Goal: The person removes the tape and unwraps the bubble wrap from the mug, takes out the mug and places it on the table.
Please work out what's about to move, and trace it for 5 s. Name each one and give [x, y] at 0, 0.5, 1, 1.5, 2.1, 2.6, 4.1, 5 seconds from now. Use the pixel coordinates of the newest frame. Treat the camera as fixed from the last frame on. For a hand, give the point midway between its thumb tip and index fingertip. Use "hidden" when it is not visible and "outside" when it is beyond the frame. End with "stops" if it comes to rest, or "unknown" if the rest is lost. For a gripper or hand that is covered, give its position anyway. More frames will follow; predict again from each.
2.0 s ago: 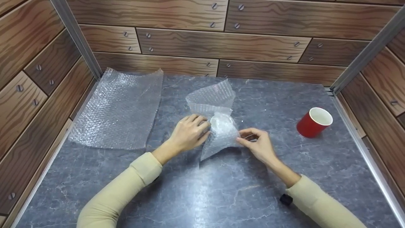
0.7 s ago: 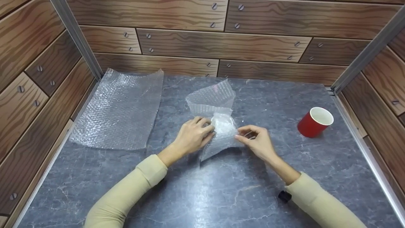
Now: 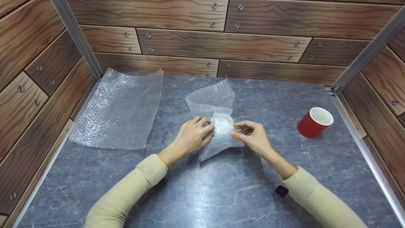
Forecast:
right hand: [237, 133] [236, 132] [237, 135] [240, 140] [243, 149] [244, 155] [241, 174] [243, 160]

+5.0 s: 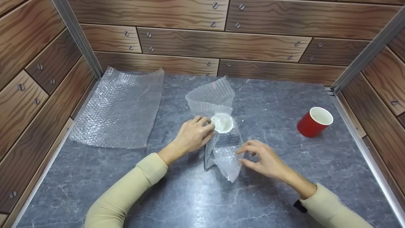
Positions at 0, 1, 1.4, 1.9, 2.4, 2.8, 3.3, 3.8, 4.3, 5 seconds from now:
clear bubble wrap sheet: [218, 127] [218, 127] [218, 127] [218, 127] [219, 127] [218, 126] [218, 126] [217, 126] [214, 125] [210, 125]
right hand: [243, 159] [238, 136] [235, 134] stops

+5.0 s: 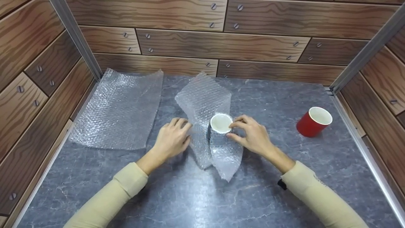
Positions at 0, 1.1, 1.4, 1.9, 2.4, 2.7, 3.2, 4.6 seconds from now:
left hand: [197, 133] [182, 130] [181, 131] [179, 136] [177, 140] [179, 138] [197, 133] [219, 130]

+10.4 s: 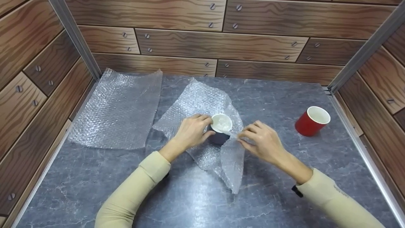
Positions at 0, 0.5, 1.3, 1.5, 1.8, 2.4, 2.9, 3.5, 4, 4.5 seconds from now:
right hand: [243, 142] [251, 144] [260, 147] [262, 148] [264, 148] [262, 145] [252, 144] [232, 152] [231, 154] [241, 150]

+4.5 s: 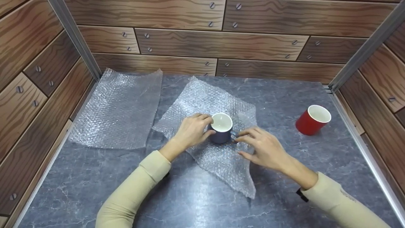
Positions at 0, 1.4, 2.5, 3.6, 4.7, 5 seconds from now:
clear bubble wrap sheet: [215, 132] [221, 134] stops
right hand: [241, 149] [267, 148] [267, 152] [265, 150] [234, 133] [229, 129]

